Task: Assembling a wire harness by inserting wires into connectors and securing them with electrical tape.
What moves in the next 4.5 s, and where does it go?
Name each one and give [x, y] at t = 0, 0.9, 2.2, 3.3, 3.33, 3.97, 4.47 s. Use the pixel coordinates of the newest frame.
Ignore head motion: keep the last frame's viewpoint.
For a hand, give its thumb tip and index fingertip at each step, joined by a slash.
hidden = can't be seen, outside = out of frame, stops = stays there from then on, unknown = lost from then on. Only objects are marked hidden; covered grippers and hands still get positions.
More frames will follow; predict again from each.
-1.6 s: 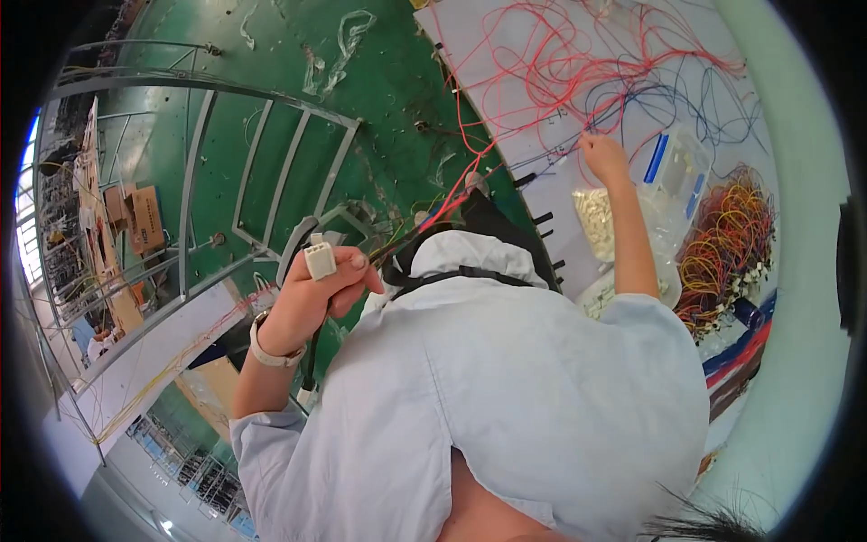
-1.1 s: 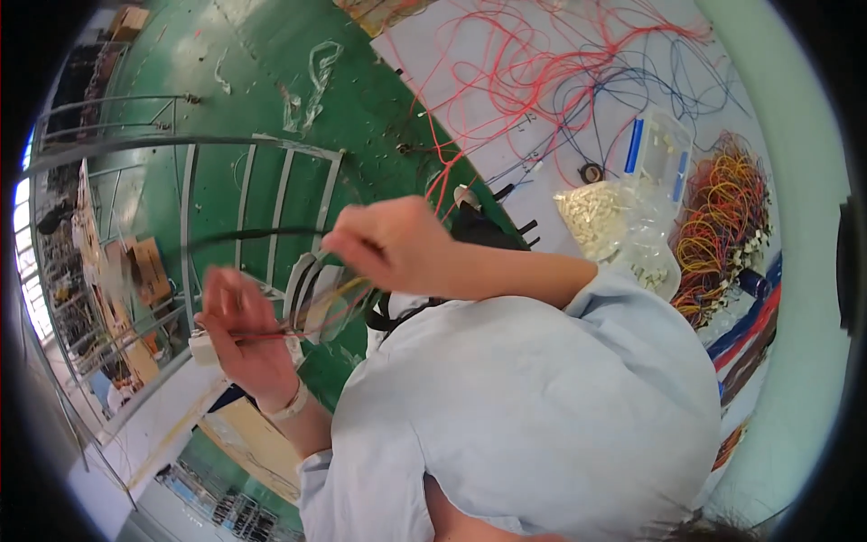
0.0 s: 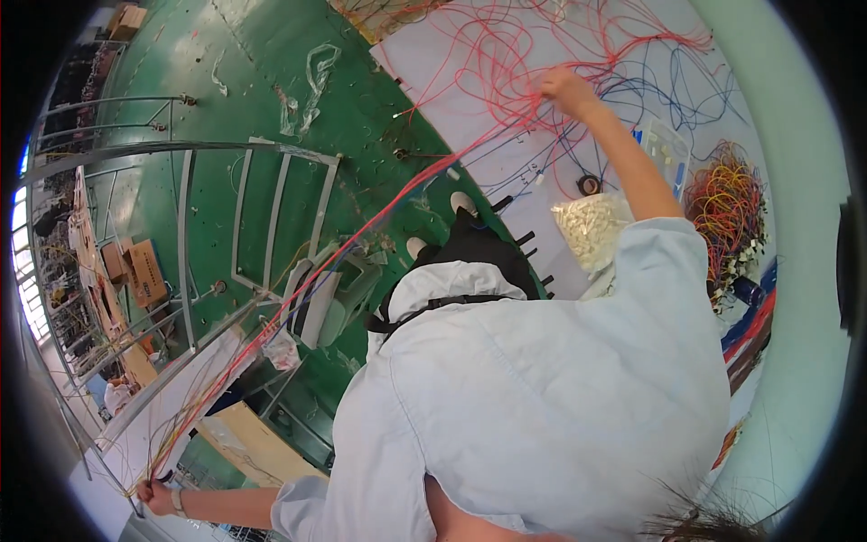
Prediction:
multicolored wire harness with white connectors: [339, 253] [320, 343] [390, 243] [430, 238] [430, 238] [365, 315] [256, 338]
left hand: [132, 473]/[136, 477] [162, 510]/[167, 516] [299, 206]/[324, 178] [282, 132]/[289, 134] [276, 132]/[284, 134] [185, 247]/[188, 236] [155, 367]/[157, 362]
right hand: [553, 97]/[550, 93] [560, 70]/[561, 80] [333, 147]/[315, 143] [721, 383]/[729, 361] [725, 394]/[734, 374] [755, 381]/[761, 369] [439, 321]/[431, 264]

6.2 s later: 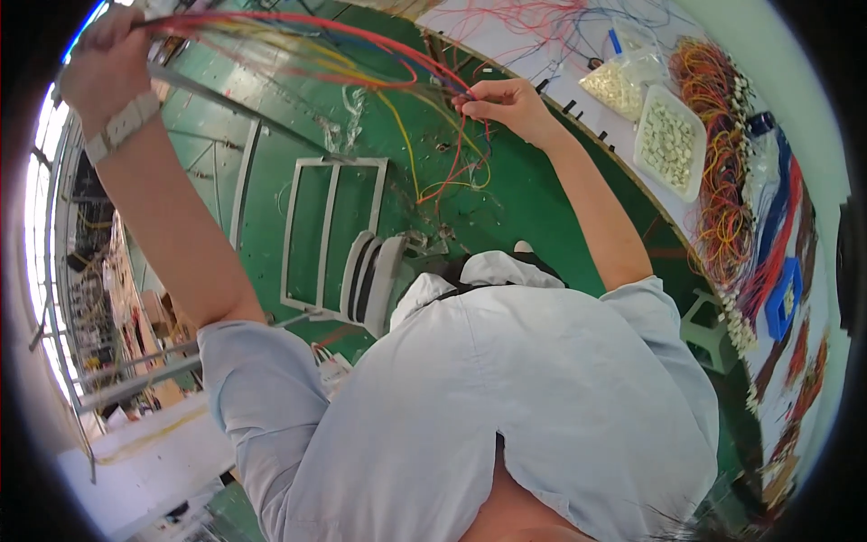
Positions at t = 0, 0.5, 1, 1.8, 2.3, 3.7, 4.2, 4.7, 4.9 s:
multicolored wire harness with white connectors: [318, 41] [366, 59] [377, 59] [448, 91] [443, 135] [481, 118] [465, 139] [447, 114] [461, 109]
right hand: [469, 106]/[462, 100] [525, 110]/[522, 111] [513, 120]/[496, 96] [483, 120]/[451, 108] [613, 74]/[600, 81] [513, 127]/[509, 118] [525, 174]/[525, 104] [497, 171]/[497, 183] [569, 156]/[584, 176]

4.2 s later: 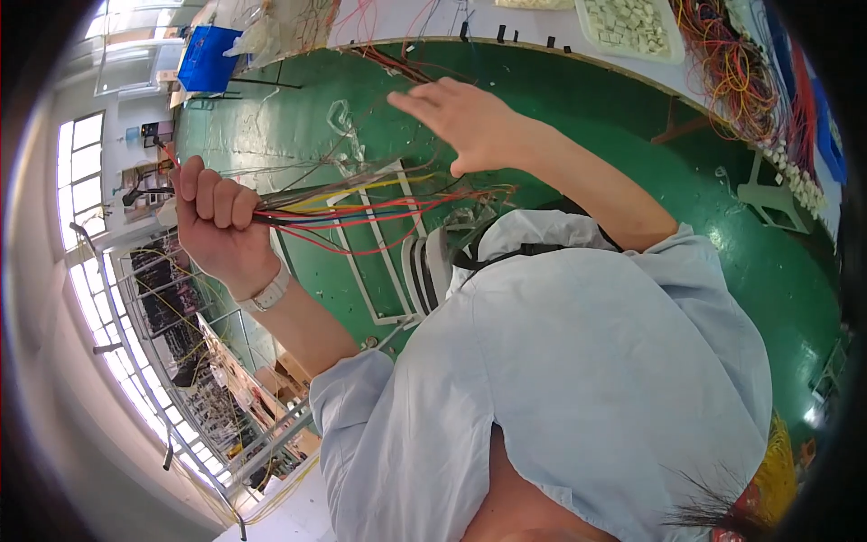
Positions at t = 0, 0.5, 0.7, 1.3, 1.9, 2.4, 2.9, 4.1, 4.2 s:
multicolored wire harness with white connectors: [332, 206] [328, 174] [356, 142] [381, 147] [335, 149] [344, 152] [348, 137] [299, 191] [300, 193]
left hand: [173, 174]/[186, 200] [177, 165]/[184, 184] [188, 216]/[192, 232] [201, 230]/[205, 244] [136, 224]/[141, 238] [114, 238]/[119, 257] [108, 237]/[114, 256] [114, 250]/[119, 267] [115, 253]/[120, 269]
right hand: [455, 155]/[401, 99] [407, 184]/[419, 190] [489, 108]/[521, 116] [536, 110]/[556, 116] [481, 132]/[483, 124] [493, 114]/[486, 115] [483, 85]/[497, 89] [501, 118]/[457, 88] [499, 135]/[454, 99]

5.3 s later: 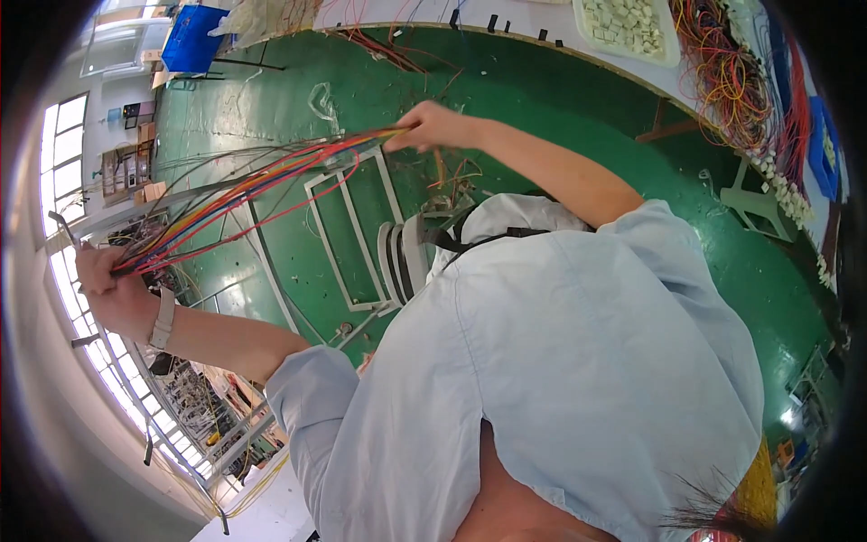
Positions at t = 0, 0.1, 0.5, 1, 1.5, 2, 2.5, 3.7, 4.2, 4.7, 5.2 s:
multicolored wire harness with white connectors: [278, 172] [297, 161] [366, 138] [399, 124] [331, 159] [247, 182] [270, 187] [307, 151] [259, 121] [265, 139] [272, 159]
left hand: [85, 258]/[89, 274] [114, 263]/[120, 276] [234, 204]/[240, 208] [353, 118]/[376, 112] [235, 145]/[236, 159] [145, 190]/[148, 203] [164, 164]/[169, 184] [208, 108]/[216, 126] [145, 93]/[148, 114] [160, 149]/[159, 163] [172, 182]/[172, 193]
right hand: [393, 144]/[399, 149] [438, 111]/[450, 125] [486, 46]/[495, 72] [406, 161]/[416, 147] [433, 194]/[418, 123] [424, 161]/[393, 86] [314, 66]/[318, 82] [479, 123]/[449, 86] [386, 176]/[347, 145] [383, 119]/[384, 123] [462, 96]/[445, 104]

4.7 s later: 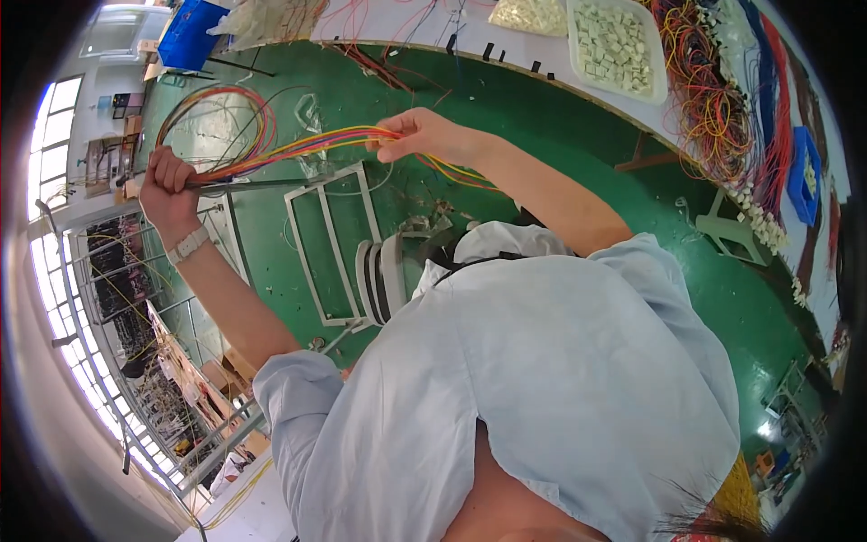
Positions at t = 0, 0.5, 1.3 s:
multicolored wire harness with white connectors: [264, 156] [268, 176] [394, 124]
left hand: [153, 153]/[152, 168] [161, 188]/[161, 199] [368, 115]/[379, 123]
right hand: [383, 148]/[383, 150] [459, 130]/[441, 135] [396, 106]/[400, 122]

